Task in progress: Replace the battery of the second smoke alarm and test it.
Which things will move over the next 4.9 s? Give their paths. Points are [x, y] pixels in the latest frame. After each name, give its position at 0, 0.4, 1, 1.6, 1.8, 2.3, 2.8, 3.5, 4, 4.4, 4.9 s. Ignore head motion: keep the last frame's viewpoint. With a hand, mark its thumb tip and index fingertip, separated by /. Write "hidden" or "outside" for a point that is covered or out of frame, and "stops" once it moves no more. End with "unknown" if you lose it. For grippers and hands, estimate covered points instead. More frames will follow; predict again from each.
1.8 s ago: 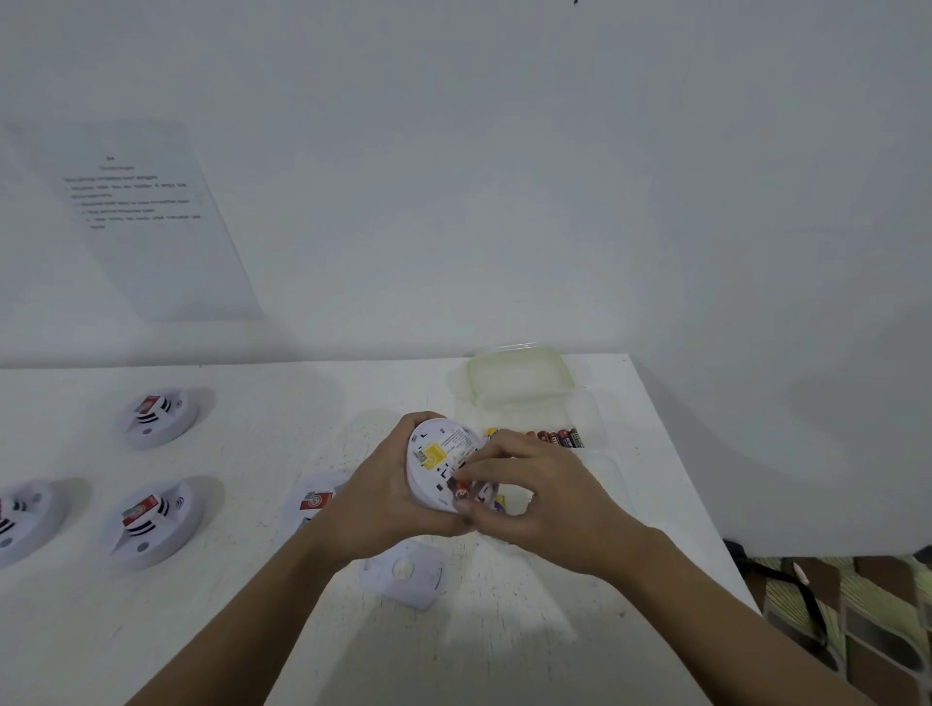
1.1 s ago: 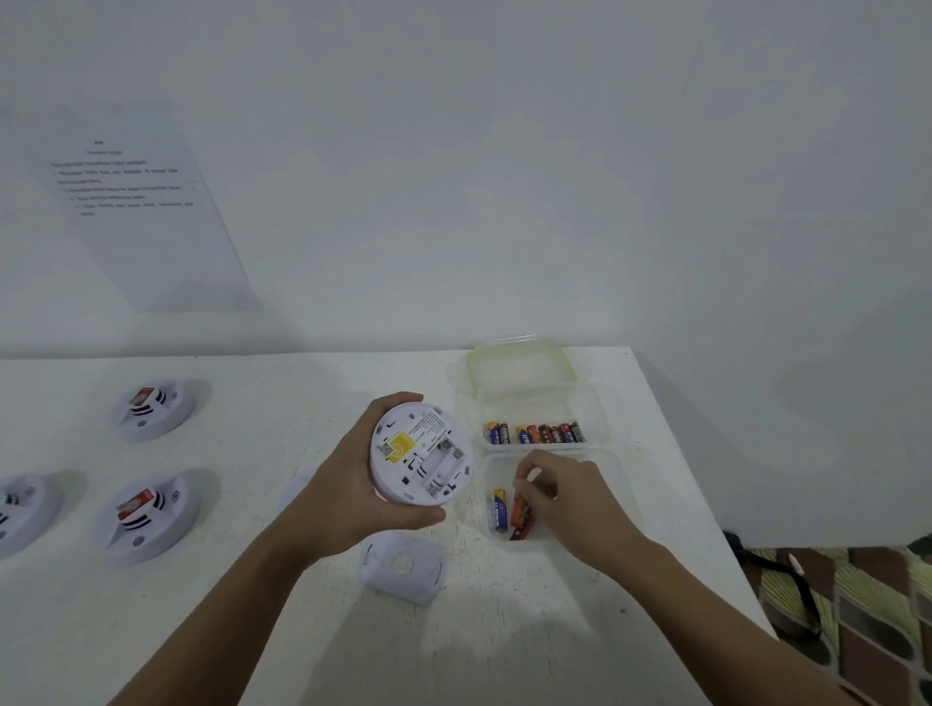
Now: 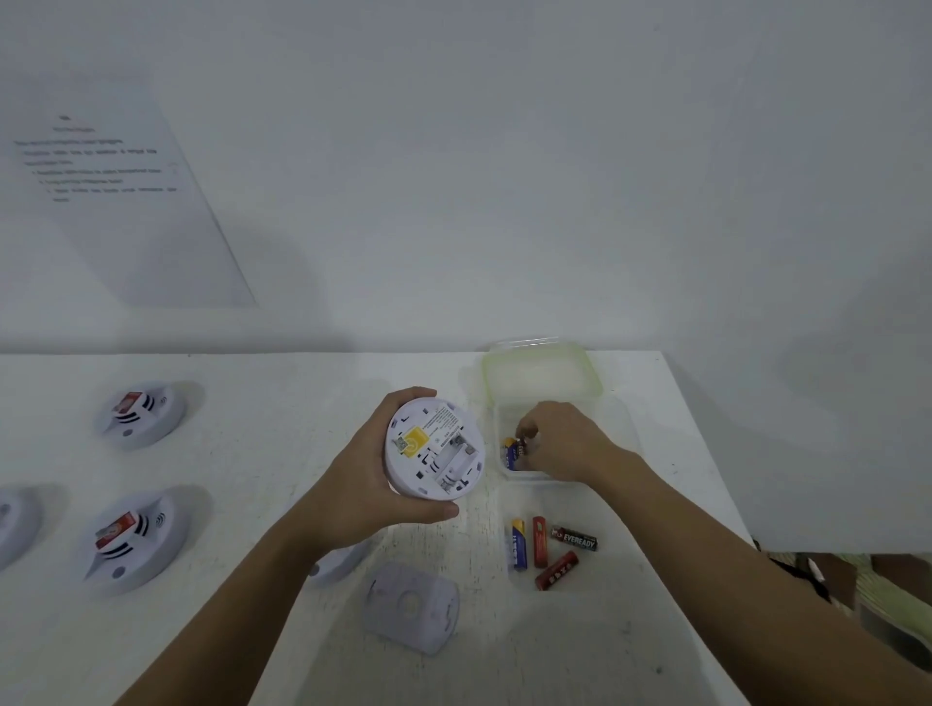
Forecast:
white round smoke alarm: [434, 450] [433, 450] [446, 467] [447, 470] [450, 471] [443, 461] [425, 431] [432, 435] [449, 459] [450, 468] [451, 468]
black AA battery: [521, 450] [522, 428] [499, 466] [484, 488] [481, 497] [469, 481] [447, 447] [454, 449] [477, 478] [481, 480] [487, 483]
blue and yellow AA battery: [510, 454] [510, 454] hidden hidden hidden hidden [510, 454] [520, 432] [495, 440] [469, 487] [468, 483]
left hand: [456, 507]/[438, 403] [456, 510]/[435, 401] [484, 537]/[448, 410] [488, 538]/[448, 409] [487, 537]/[453, 410] [468, 521]/[446, 407] [451, 489]/[425, 387] [457, 490]/[431, 393] [481, 526]/[457, 415] [482, 538]/[462, 425] [477, 539]/[458, 421]
right hand: [519, 462]/[522, 444] [521, 424]/[523, 415] [510, 453]/[520, 442] [494, 469]/[499, 455] [490, 473]/[496, 464] [496, 447]/[475, 467] [515, 453]/[515, 424] [519, 430]/[515, 423] [502, 439]/[506, 421] [477, 497]/[472, 480] [458, 499]/[488, 422]

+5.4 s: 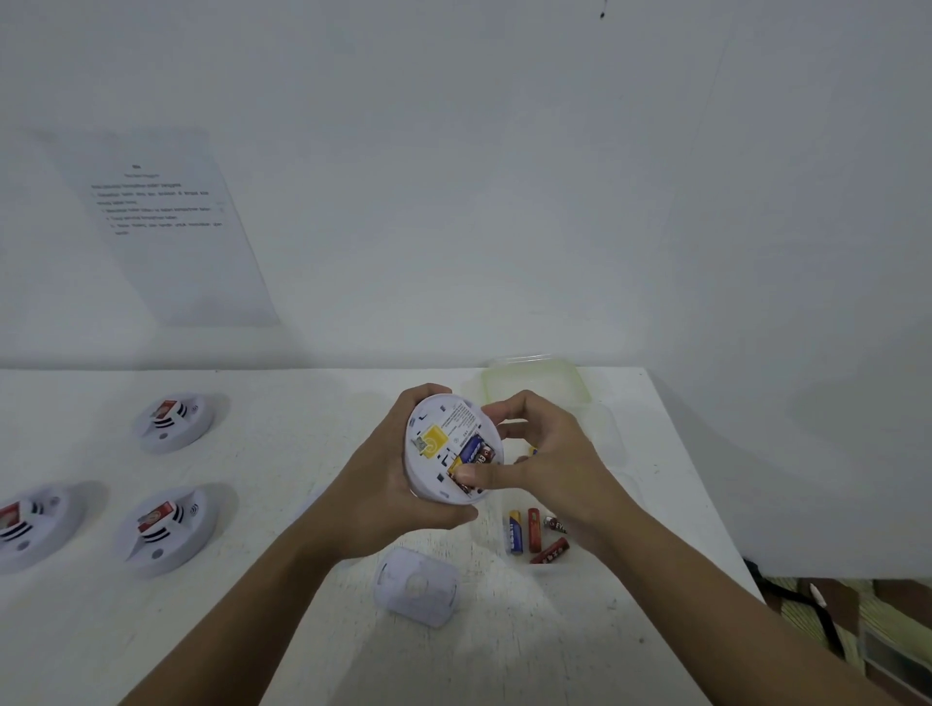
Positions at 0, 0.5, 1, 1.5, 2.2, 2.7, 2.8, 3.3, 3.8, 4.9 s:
white round smoke alarm: [453, 448] [440, 461] [369, 491] [287, 519] [336, 474] [363, 443] [367, 441] [368, 435] [366, 429] [353, 425]
white plastic back cover: [417, 587] [417, 587] [417, 587] [401, 577] [402, 432] [371, 419] [368, 423] [366, 427] [369, 422] [350, 419]
black AA battery: [482, 459] [460, 494] [399, 511] [306, 534] [362, 490] hidden hidden hidden hidden hidden
blue and yellow AA battery: [467, 454] [456, 467] [386, 500] [295, 523] [348, 482] hidden hidden hidden hidden hidden
left hand: [476, 504]/[457, 403] [464, 517]/[446, 410] [393, 553]/[369, 432] [302, 583]/[287, 467] [357, 536]/[340, 423] [389, 495]/[368, 401] [385, 493]/[370, 396] [393, 491]/[377, 382] [396, 484]/[378, 382] [378, 475]/[353, 374]
right hand: [456, 474]/[484, 425] [445, 475]/[476, 439] [402, 464]/[413, 453] [387, 595]/[415, 557] [401, 420]/[393, 418] [358, 448]/[352, 411] [353, 454]/[349, 413] [355, 447]/[347, 413] [358, 448]/[367, 401] [331, 444]/[355, 403]

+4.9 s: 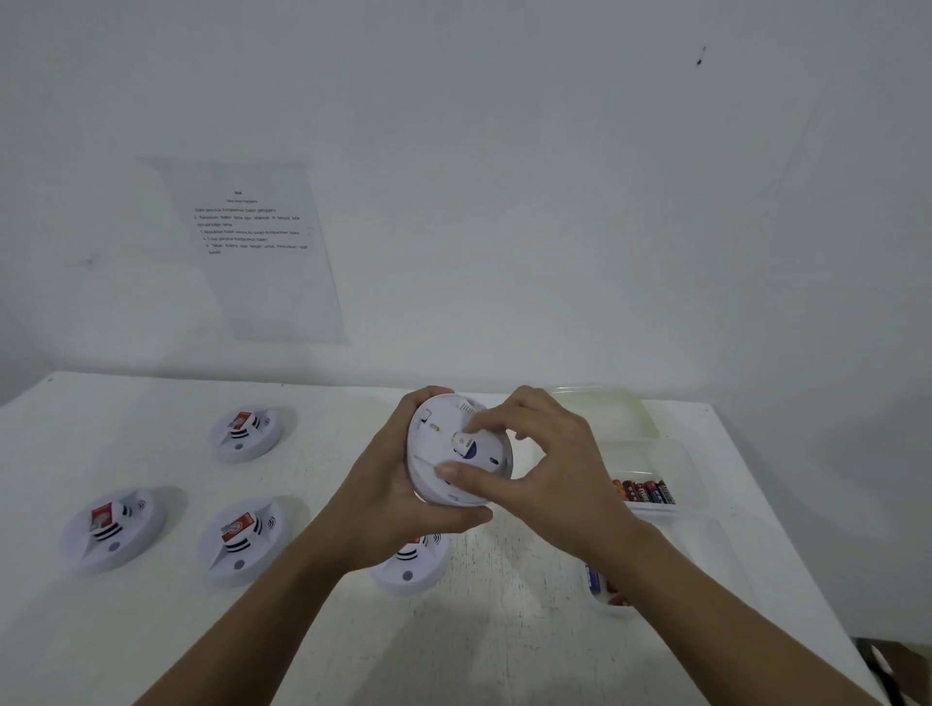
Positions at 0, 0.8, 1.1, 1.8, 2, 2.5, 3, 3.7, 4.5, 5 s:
white round smoke alarm: [457, 451] [468, 452] [468, 450] [474, 452] [469, 438] [449, 413] [388, 433] [376, 533] [382, 535] [381, 506]
left hand: [482, 504]/[457, 401] [505, 505]/[483, 404] [508, 500]/[481, 402] [488, 514]/[468, 407] [485, 495]/[458, 390] [443, 452]/[419, 379] [392, 471]/[370, 388] [376, 575]/[364, 483] [383, 578]/[377, 485] [383, 546]/[373, 458]
right hand: [444, 471]/[462, 430] [451, 448]/[483, 419] [451, 446]/[481, 416] [494, 416]/[479, 423] [508, 403]/[476, 411] [488, 402]/[479, 373] [410, 472]/[420, 393] [374, 587]/[406, 494] [385, 615]/[412, 494] [389, 580]/[411, 462]

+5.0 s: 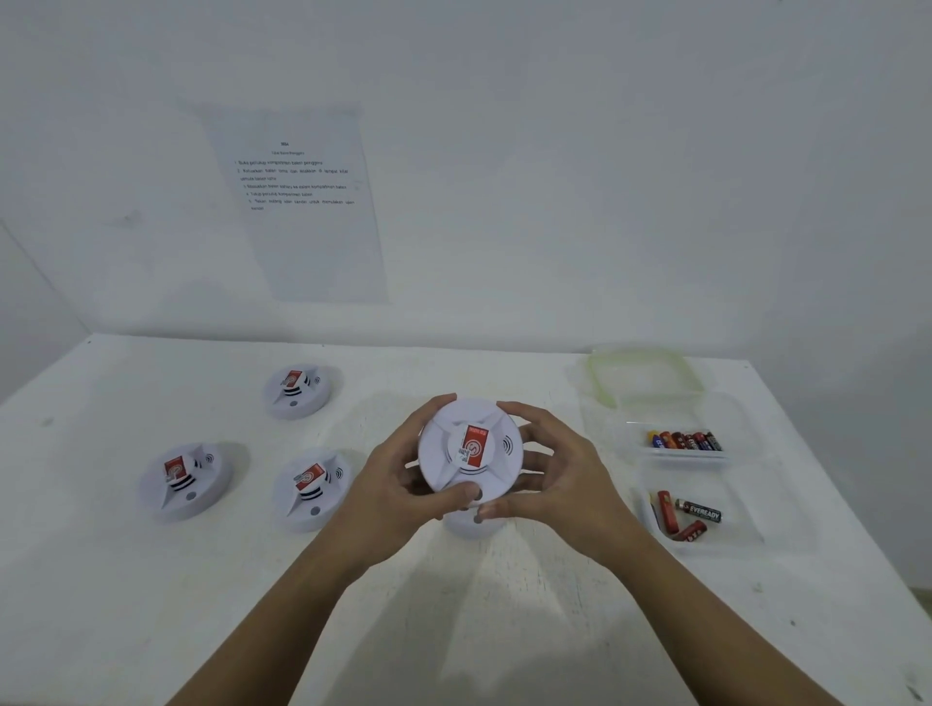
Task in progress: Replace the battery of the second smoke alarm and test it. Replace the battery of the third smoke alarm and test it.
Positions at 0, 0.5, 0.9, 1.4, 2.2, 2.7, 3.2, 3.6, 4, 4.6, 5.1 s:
white round smoke alarm: [470, 450] [469, 430] [470, 428] [476, 428] [478, 413] [457, 373] [439, 378] [441, 376] [447, 394] stops
left hand: [477, 487]/[461, 405] [474, 465]/[459, 387] [470, 464]/[456, 381] [478, 465]/[465, 383] [475, 449]/[461, 364] [453, 408]/[436, 338] [438, 412]/[425, 354] [441, 417]/[434, 362] [441, 428]/[435, 374] [390, 397]/[389, 364] [309, 483]/[304, 440]
right hand: [482, 518]/[494, 410] [476, 492]/[492, 388] [477, 490]/[490, 387] [482, 489]/[498, 388] [485, 473]/[499, 376] [457, 420]/[475, 343] [441, 408]/[450, 360] [451, 369]/[464, 322] [449, 421]/[462, 378] [439, 381]/[448, 360] [339, 483]/[347, 430]

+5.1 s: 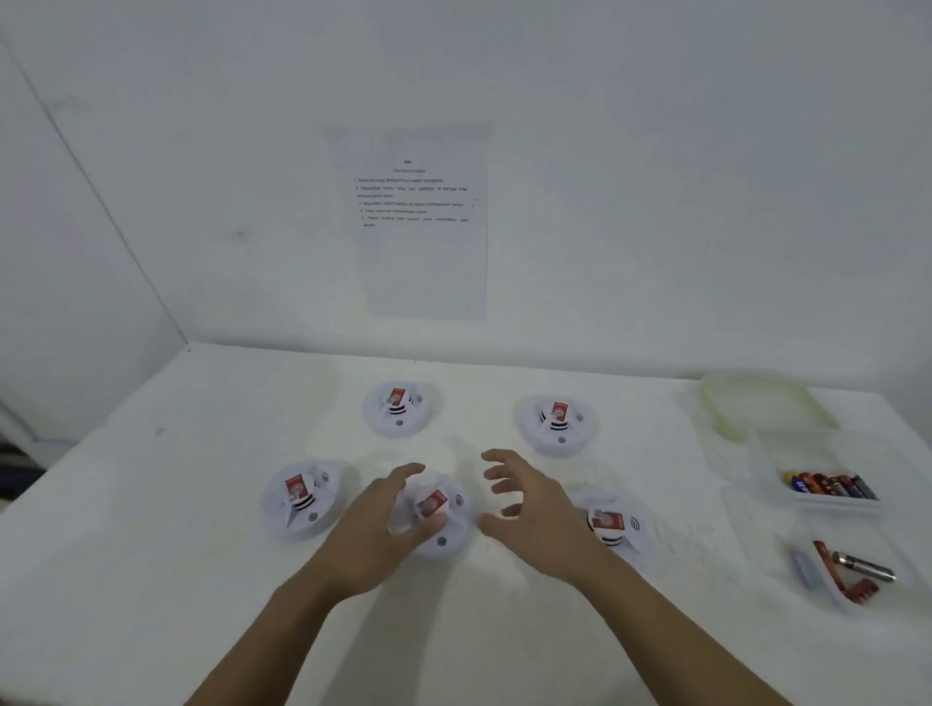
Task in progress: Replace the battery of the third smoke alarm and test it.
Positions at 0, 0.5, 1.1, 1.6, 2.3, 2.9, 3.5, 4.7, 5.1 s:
white round smoke alarm: [435, 514] [438, 513] [490, 442] [589, 419] [739, 465] [788, 484] [778, 488] [742, 489] [684, 482]
white plastic back cover: hidden hidden [505, 438] [599, 417] [753, 460] [786, 481] [786, 485] [832, 429] [808, 495]
blue and yellow AA battery: hidden hidden hidden hidden hidden hidden hidden [761, 517] [708, 506]
left hand: [445, 515]/[431, 466] [458, 541]/[450, 468] [480, 432]/[486, 397] [562, 438]/[562, 374] [759, 496]/[688, 414] [813, 549]/[807, 432] [841, 546]/[727, 425] [775, 551]/[724, 435] [720, 550]/[677, 430]
right hand: [473, 515]/[477, 459] [453, 550]/[459, 488] [499, 454]/[508, 399] [584, 469]/[593, 393] [732, 486]/[741, 419] [764, 504]/[765, 439] [760, 510]/[749, 430] [830, 411]/[828, 360] [813, 486]/[817, 449]

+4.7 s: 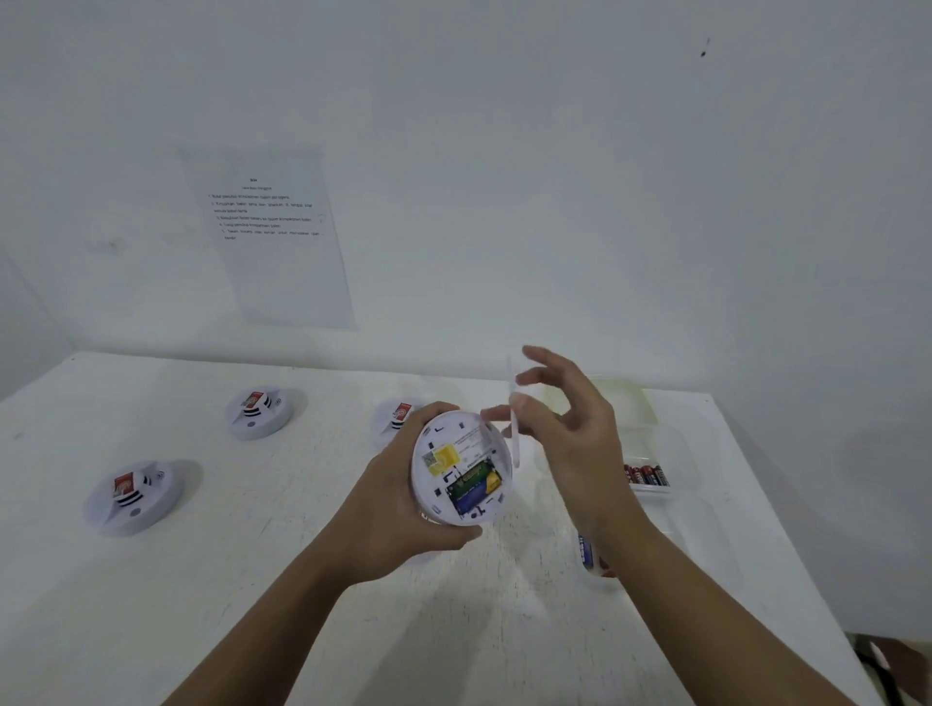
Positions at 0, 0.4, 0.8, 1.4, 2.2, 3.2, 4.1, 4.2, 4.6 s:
white round smoke alarm: [462, 467] [409, 462] [413, 479] [420, 498] [461, 430] [484, 435] [526, 490] [531, 492] [532, 484]
white plastic back cover: [514, 410] [514, 471] [494, 584] [485, 602] stops
blue and yellow AA battery: [478, 492] [431, 483] [436, 501] [439, 524] [483, 451] [512, 447] [633, 550] [634, 554] [641, 553]
left hand: [483, 521]/[460, 421] [437, 522]/[411, 416] [442, 543]/[414, 430] [444, 559]/[421, 448] [495, 482]/[452, 388] [521, 484]/[479, 397] [545, 553]/[527, 451] [551, 556]/[528, 453] [557, 547]/[529, 443]
right hand: [516, 395]/[522, 352] [524, 463]/[530, 431] [505, 605]/[511, 560] [509, 600]/[521, 596] [493, 445]/[495, 437] [513, 432]/[527, 430] [623, 527]/[628, 532] [625, 528]/[625, 530] [601, 475]/[596, 473]

